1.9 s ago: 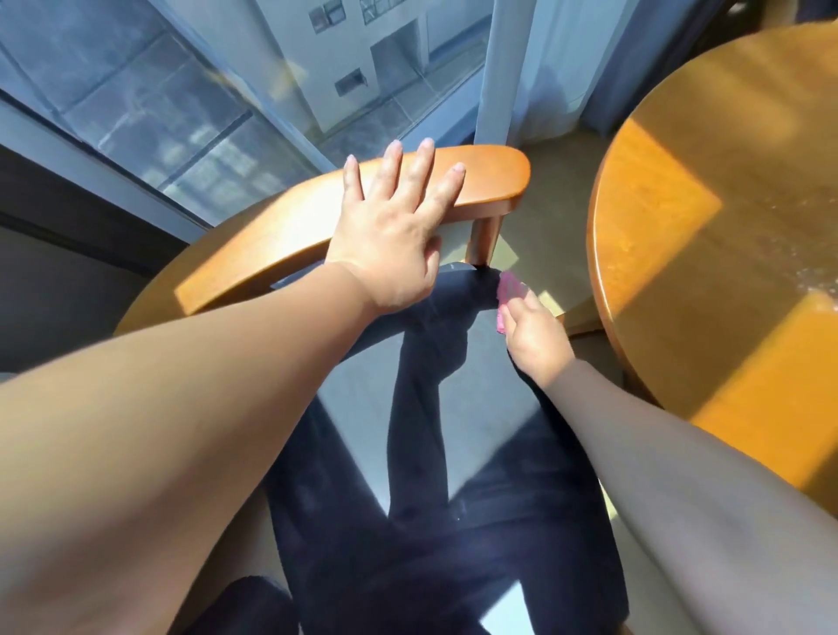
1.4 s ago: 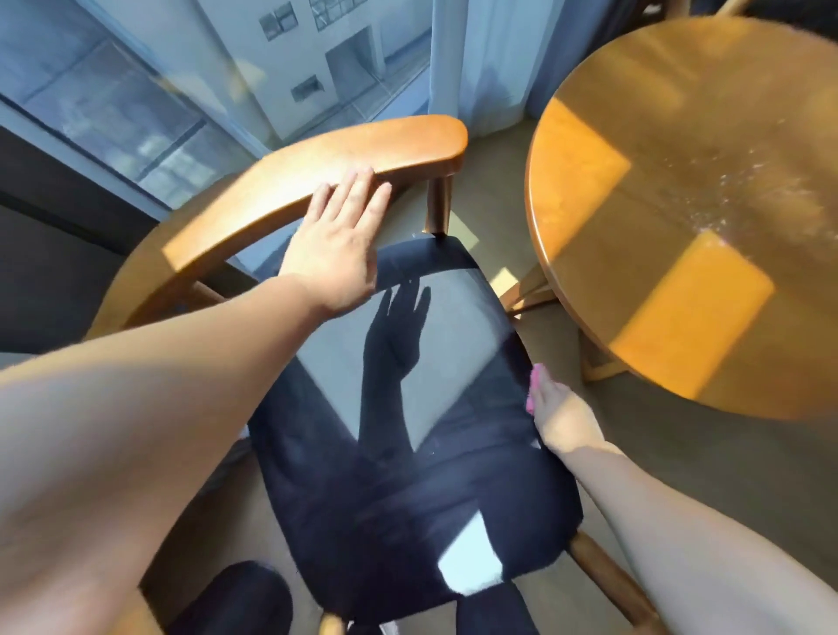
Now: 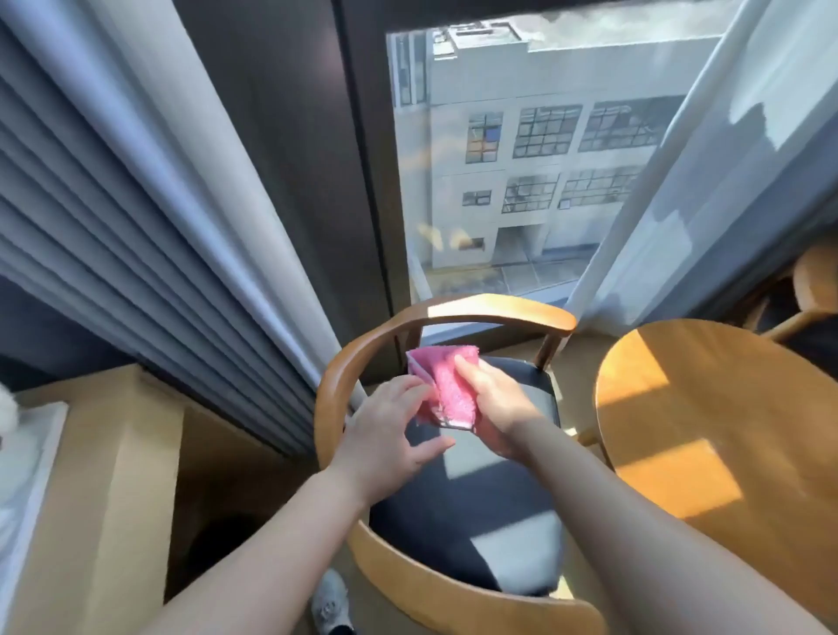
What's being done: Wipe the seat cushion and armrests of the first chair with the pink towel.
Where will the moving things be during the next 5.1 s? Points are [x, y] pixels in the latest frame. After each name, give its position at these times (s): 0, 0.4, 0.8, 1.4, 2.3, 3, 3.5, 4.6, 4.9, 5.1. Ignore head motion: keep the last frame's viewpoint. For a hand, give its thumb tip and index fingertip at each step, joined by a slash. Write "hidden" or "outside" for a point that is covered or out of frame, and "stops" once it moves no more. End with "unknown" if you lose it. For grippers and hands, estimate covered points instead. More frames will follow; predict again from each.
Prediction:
pink towel: [444, 382] [354, 501] outside outside outside outside outside [337, 536] [343, 548] [351, 553]
left hand: [454, 435]/[442, 388] [336, 530]/[345, 517] outside outside outside outside outside outside outside outside
right hand: [454, 359]/[438, 363] [348, 481]/[330, 485] outside [594, 610]/[580, 609] outside/[540, 592] outside/[517, 584] outside/[454, 569] [344, 554]/[349, 485] [336, 549]/[337, 490] [376, 536]/[332, 553]

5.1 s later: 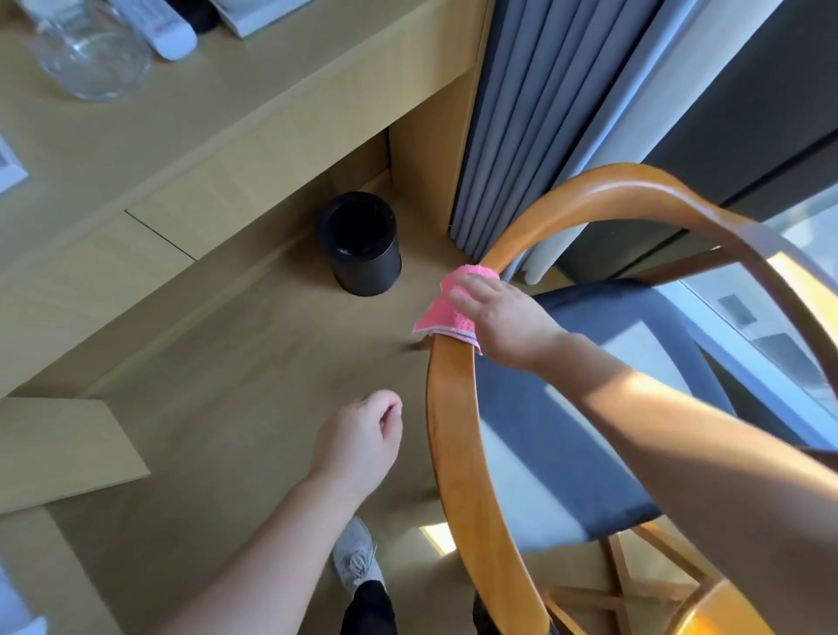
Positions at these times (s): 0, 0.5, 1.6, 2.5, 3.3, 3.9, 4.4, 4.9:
pink towel: [453, 308] [455, 324] [579, 200] [582, 208] [666, 208] [713, 232] [739, 248] [764, 265]
left hand: [394, 408]/[401, 410] [471, 345]/[469, 352] [474, 329]/[466, 349] [545, 255]/[535, 252] [659, 188]/[655, 163] [665, 186]/[661, 158] [663, 189]/[660, 159] [725, 238]/[788, 225]
right hand: [481, 326]/[445, 288] [465, 319]/[430, 307] [577, 224]/[569, 177] [580, 167]/[583, 178] [695, 171]/[677, 198] [747, 203]/[739, 228] unknown

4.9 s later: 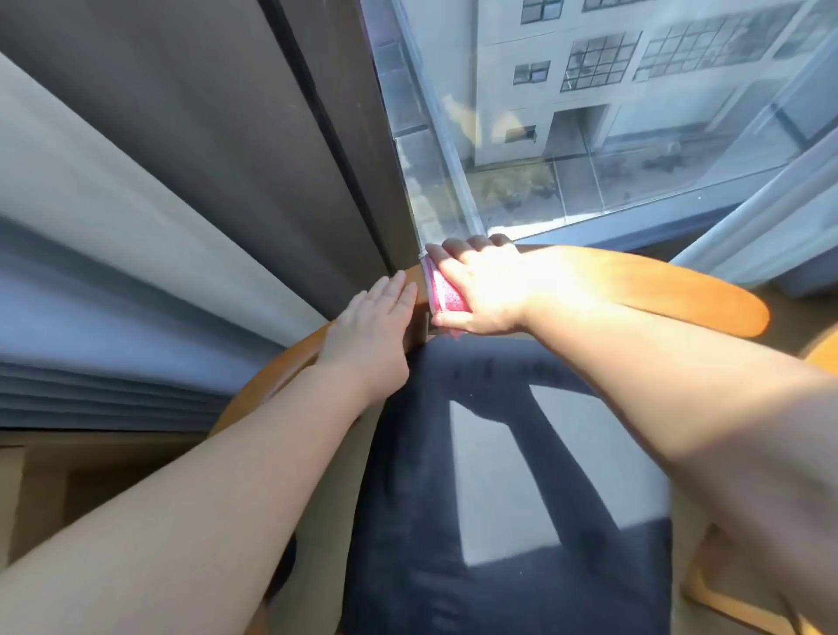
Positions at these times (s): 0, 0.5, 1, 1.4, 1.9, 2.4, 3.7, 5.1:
pink towel: [444, 289] [471, 279] [605, 282] [610, 282] [642, 290] [685, 303] [630, 531] [272, 486]
left hand: [386, 332]/[407, 265] [399, 351]/[414, 269] [398, 358]/[414, 273] [501, 346]/[518, 263] [504, 362]/[532, 271] [509, 364]/[535, 271] outside outside
right hand: [434, 310]/[433, 247] [459, 309]/[465, 237] [582, 316]/[610, 236] [588, 317]/[617, 238] [615, 323]/[647, 242] [661, 342]/[705, 275] [651, 519]/[624, 530] [193, 543]/[282, 448]

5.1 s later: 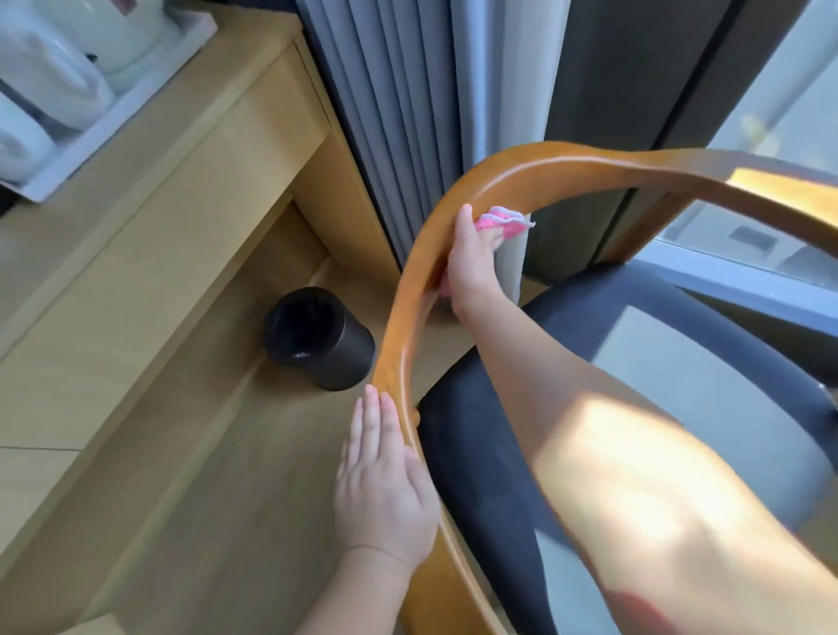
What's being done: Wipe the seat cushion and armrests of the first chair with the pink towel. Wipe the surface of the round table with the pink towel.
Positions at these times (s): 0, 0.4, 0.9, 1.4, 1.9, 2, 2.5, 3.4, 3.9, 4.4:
pink towel: [498, 229] [563, 197] [461, 236] [562, 186] [445, 293] [448, 317] outside hidden hidden hidden
left hand: [402, 449]/[383, 388] [405, 444]/[388, 394] [397, 437]/[378, 378] [405, 443]/[387, 392] [396, 445]/[379, 388] [398, 440]/[380, 389] outside unknown
right hand: [453, 205]/[503, 223] [530, 137]/[568, 194] [416, 237]/[466, 227] [522, 159]/[562, 179] [449, 263]/[427, 280] [451, 279]/[427, 292] outside unknown

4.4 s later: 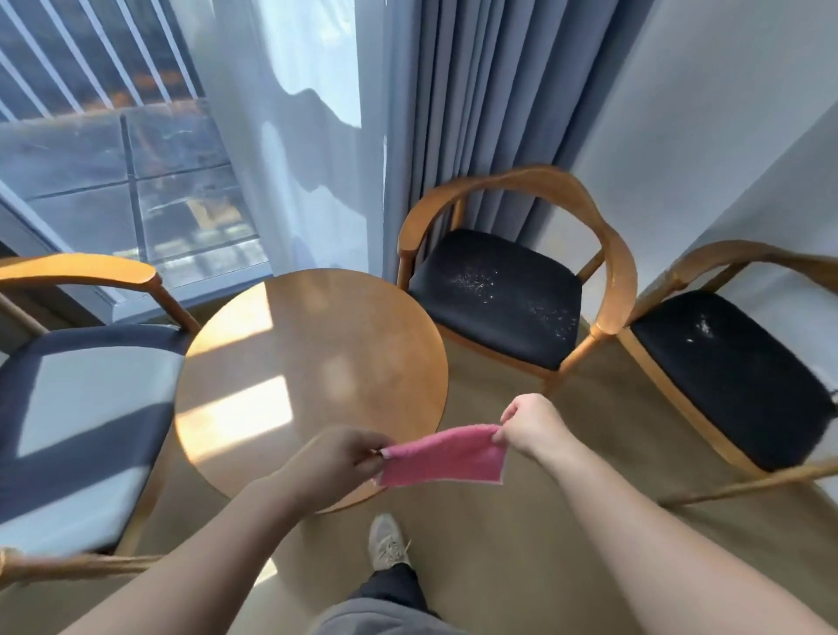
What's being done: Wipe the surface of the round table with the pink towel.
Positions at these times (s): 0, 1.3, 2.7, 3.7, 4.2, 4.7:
pink towel: [444, 457] [446, 409] [411, 392] [354, 368] [365, 394] [374, 445]
left hand: [386, 458]/[403, 456] [417, 427]/[412, 414] [344, 448]/[326, 440] [341, 451]/[325, 437] [305, 495]/[285, 486] [294, 510]/[280, 489]
right hand: [491, 440]/[497, 428] [454, 374]/[454, 382] [383, 391]/[393, 364] [321, 385]/[307, 370] [326, 402]/[318, 379] [357, 481]/[347, 460]

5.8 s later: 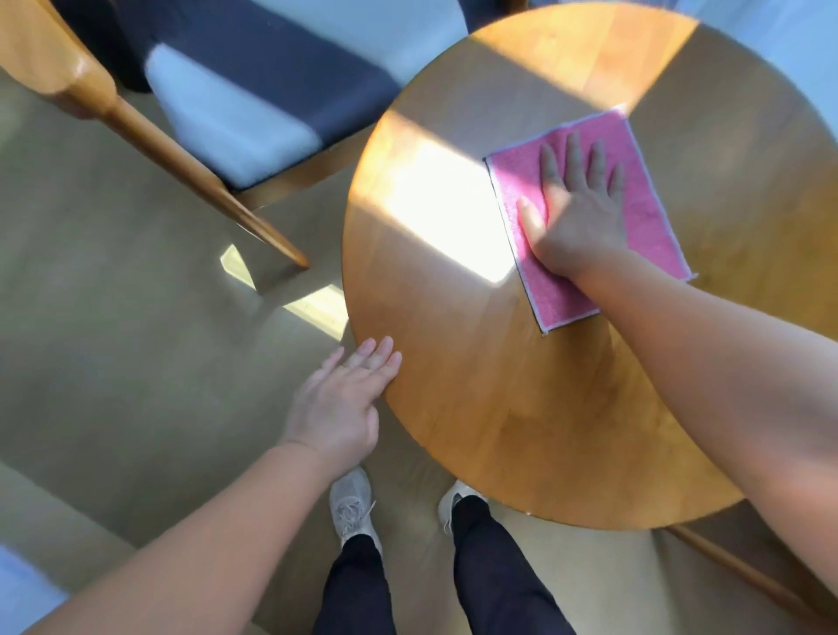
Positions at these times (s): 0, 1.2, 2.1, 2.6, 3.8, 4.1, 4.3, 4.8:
pink towel: [587, 219] [449, 379] [504, 199] [410, 282] [601, 195] [619, 245] [612, 163] [588, 84]
left hand: [364, 406]/[396, 351] [256, 415]/[301, 368] [281, 310]/[245, 342] [259, 306]/[264, 314] [456, 230]/[455, 195] stops
right hand: [524, 199]/[549, 146] [392, 355]/[420, 304] [451, 176]/[472, 135] [351, 265]/[358, 216] [552, 158]/[567, 112] [573, 203]/[593, 162] [566, 127]/[583, 89] [544, 44]/[559, 3]

